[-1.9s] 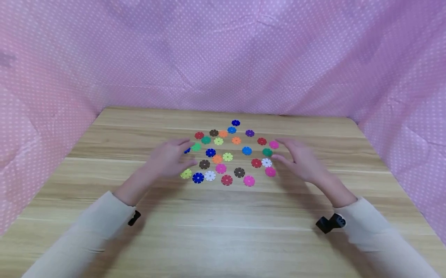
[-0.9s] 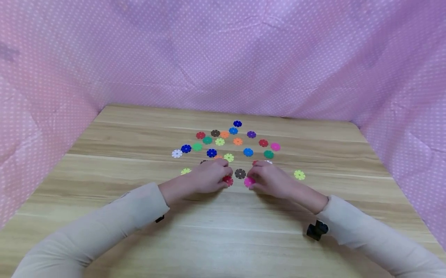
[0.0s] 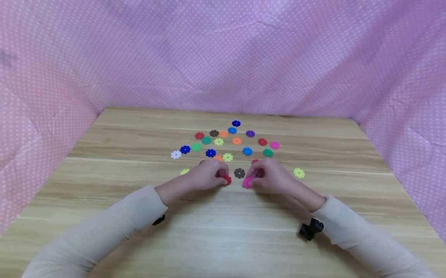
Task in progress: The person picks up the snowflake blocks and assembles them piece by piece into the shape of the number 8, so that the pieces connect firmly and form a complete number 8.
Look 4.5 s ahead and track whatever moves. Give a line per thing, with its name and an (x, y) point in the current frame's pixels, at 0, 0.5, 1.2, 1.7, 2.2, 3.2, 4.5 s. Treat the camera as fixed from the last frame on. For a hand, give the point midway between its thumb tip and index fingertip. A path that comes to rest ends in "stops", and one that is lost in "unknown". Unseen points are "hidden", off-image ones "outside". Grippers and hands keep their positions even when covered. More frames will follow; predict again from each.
red snowflake block: (227, 180) (229, 177) (231, 177) (233, 173) (232, 174) (231, 183) (232, 178)
pink snowflake block: (247, 182) (246, 175) (238, 175) (240, 169) (237, 170) (237, 178) (237, 175)
left hand: (226, 184) (227, 176) (232, 175) (231, 170) (230, 171) (231, 180) (232, 174)
right hand: (246, 183) (246, 174) (240, 173) (241, 167) (238, 169) (239, 177) (239, 172)

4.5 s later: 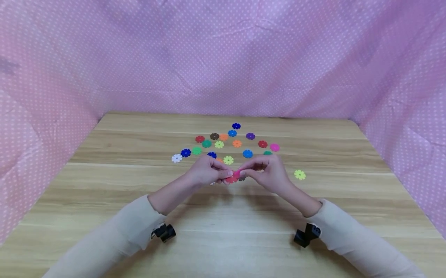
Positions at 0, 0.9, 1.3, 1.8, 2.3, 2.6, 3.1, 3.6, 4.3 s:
red snowflake block: (231, 178) (226, 182) (221, 180) (220, 181) (222, 183) (223, 182) (222, 183) (226, 182) (230, 191)
pink snowflake block: (236, 175) (231, 176) (226, 172) (226, 174) (229, 177) (229, 176) (229, 177) (231, 175) (233, 184)
brown snowflake block: (242, 178) (242, 178) (240, 176) (238, 169) (238, 170) (238, 170) (235, 173) (238, 166) (237, 176)
left hand: (231, 174) (224, 180) (218, 178) (217, 180) (219, 181) (220, 181) (221, 181) (224, 179) (223, 185)
right hand: (238, 172) (237, 172) (238, 178) (237, 169) (236, 167) (236, 167) (234, 170) (236, 163) (240, 173)

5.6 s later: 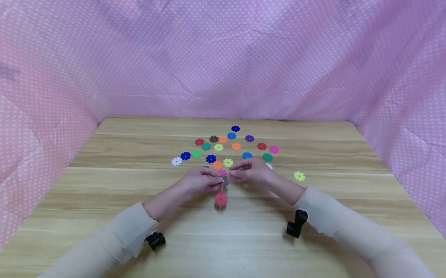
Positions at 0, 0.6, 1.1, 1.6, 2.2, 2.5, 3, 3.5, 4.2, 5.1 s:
red snowflake block: (221, 199) (206, 195) (205, 193) (212, 194) (212, 189) (219, 191) (222, 193) (220, 193) (217, 195) (212, 198)
pink snowflake block: (222, 189) (207, 186) (207, 185) (214, 185) (214, 180) (220, 182) (221, 184) (219, 184) (217, 185) (215, 187)
brown snowflake block: (224, 181) (209, 178) (210, 176) (218, 176) (219, 172) (223, 174) (223, 175) (221, 175) (220, 177) (221, 179)
red snowflake block: hidden (257, 168) (257, 168) (257, 168) (257, 168) (257, 168) (257, 168) (255, 168) (248, 170) (238, 172)
left hand: (220, 181) (204, 178) (206, 176) (213, 175) (216, 170) (219, 173) (217, 175) (216, 175) (215, 177) (216, 179)
right hand: (229, 173) (219, 177) (223, 172) (225, 170) (223, 166) (226, 166) (244, 158) (251, 170) (244, 170) (234, 169)

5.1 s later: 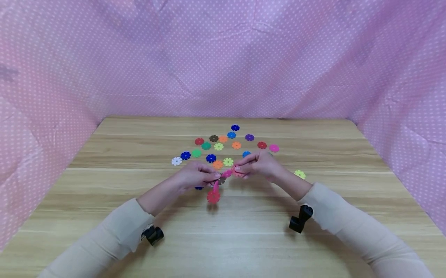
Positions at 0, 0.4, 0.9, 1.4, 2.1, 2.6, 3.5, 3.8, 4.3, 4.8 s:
red snowflake block: (213, 198) (210, 195) (232, 196) (240, 205) (251, 206) (246, 206) (239, 200) stops
pink snowflake block: (216, 187) (215, 186) (230, 187) (235, 197) (242, 201) (238, 202) (231, 195) stops
brown snowflake block: (222, 179) (222, 179) (228, 177) (231, 188) (235, 195) (231, 195) (223, 190) stops
pink snowflake block: (227, 173) (229, 176) (231, 170) (232, 180) (233, 186) (230, 186) (221, 182) stops
red snowflake block: (238, 171) (238, 175) (236, 163) (234, 172) (232, 177) (229, 178) (220, 173) stops
pink snowflake block: hidden hidden hidden hidden hidden hidden (272, 175) (269, 177) (251, 171) (235, 167)
left hand: (217, 178) (220, 177) (223, 179) (226, 187) (227, 177) (225, 178) (216, 173) stops
right hand: (234, 169) (234, 172) (237, 159) (235, 171) (230, 175) (235, 172) (271, 178) (268, 177) (249, 169) (234, 165)

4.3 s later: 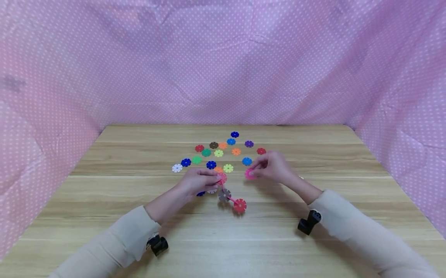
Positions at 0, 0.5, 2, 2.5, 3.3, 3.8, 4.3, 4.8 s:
red snowflake block: (240, 205) (240, 206) (254, 209) (239, 207) (232, 207) (230, 210) (231, 214) (229, 225)
pink snowflake block: (232, 201) (232, 200) (245, 205) (231, 203) (223, 202) (222, 205) (223, 209) (223, 217)
brown snowflake block: (225, 195) (225, 195) (237, 201) (223, 198) (216, 197) (215, 199) (217, 202) (218, 208)
pink snowflake block: (223, 187) (224, 187) (233, 193) (220, 189) (214, 189) (214, 190) (215, 192) (219, 199)
red snowflake block: (222, 178) (222, 178) (230, 185) (219, 182) (213, 181) (214, 181) (216, 183) (221, 190)
pink snowflake block: (250, 175) (234, 172) (232, 177) (221, 173) (216, 172) (217, 173) (220, 176) (226, 184)
yellow snowflake block: (228, 168) (228, 168) (228, 168) (229, 169) (231, 169) (231, 170) (229, 169) (233, 177)
left hand: (217, 179) (219, 177) (227, 183) (215, 181) (209, 179) (210, 181) (213, 183) (219, 187)
right hand: (248, 174) (234, 170) (231, 174) (224, 170) (228, 172) (230, 170) (228, 169) (231, 176)

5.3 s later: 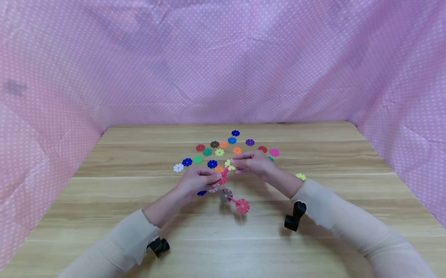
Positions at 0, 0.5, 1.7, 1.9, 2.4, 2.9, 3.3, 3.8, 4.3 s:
red snowflake block: (242, 206) (254, 208) (261, 212) (261, 212) (259, 207) (258, 204) (259, 203) (258, 205) (258, 208)
pink snowflake block: (233, 201) (245, 206) (253, 213) (252, 213) (250, 207) (250, 205) (250, 204) (250, 206) (249, 208)
brown snowflake block: (226, 195) (238, 205) (244, 214) (244, 213) (241, 208) stops
pink snowflake block: (223, 187) (233, 198) (237, 208) (237, 207) (234, 203) stops
red snowflake block: (222, 178) (228, 191) (231, 202) (231, 201) (228, 197) stops
pink snowflake block: (226, 171) (228, 182) (230, 193) (230, 193) (227, 188) stops
yellow snowflake block: (231, 164) (229, 172) (229, 184) (229, 183) (227, 178) stops
white snowflake block: hidden hidden (269, 170) (269, 170) (269, 170) (268, 170) (250, 166) (234, 169) (231, 171)
left hand: (218, 177) (224, 189) (224, 184) (225, 183) (222, 179) stops
right hand: (230, 163) (230, 170) (227, 182) (230, 175) (262, 163) (267, 171) (250, 167) (233, 169) (230, 171)

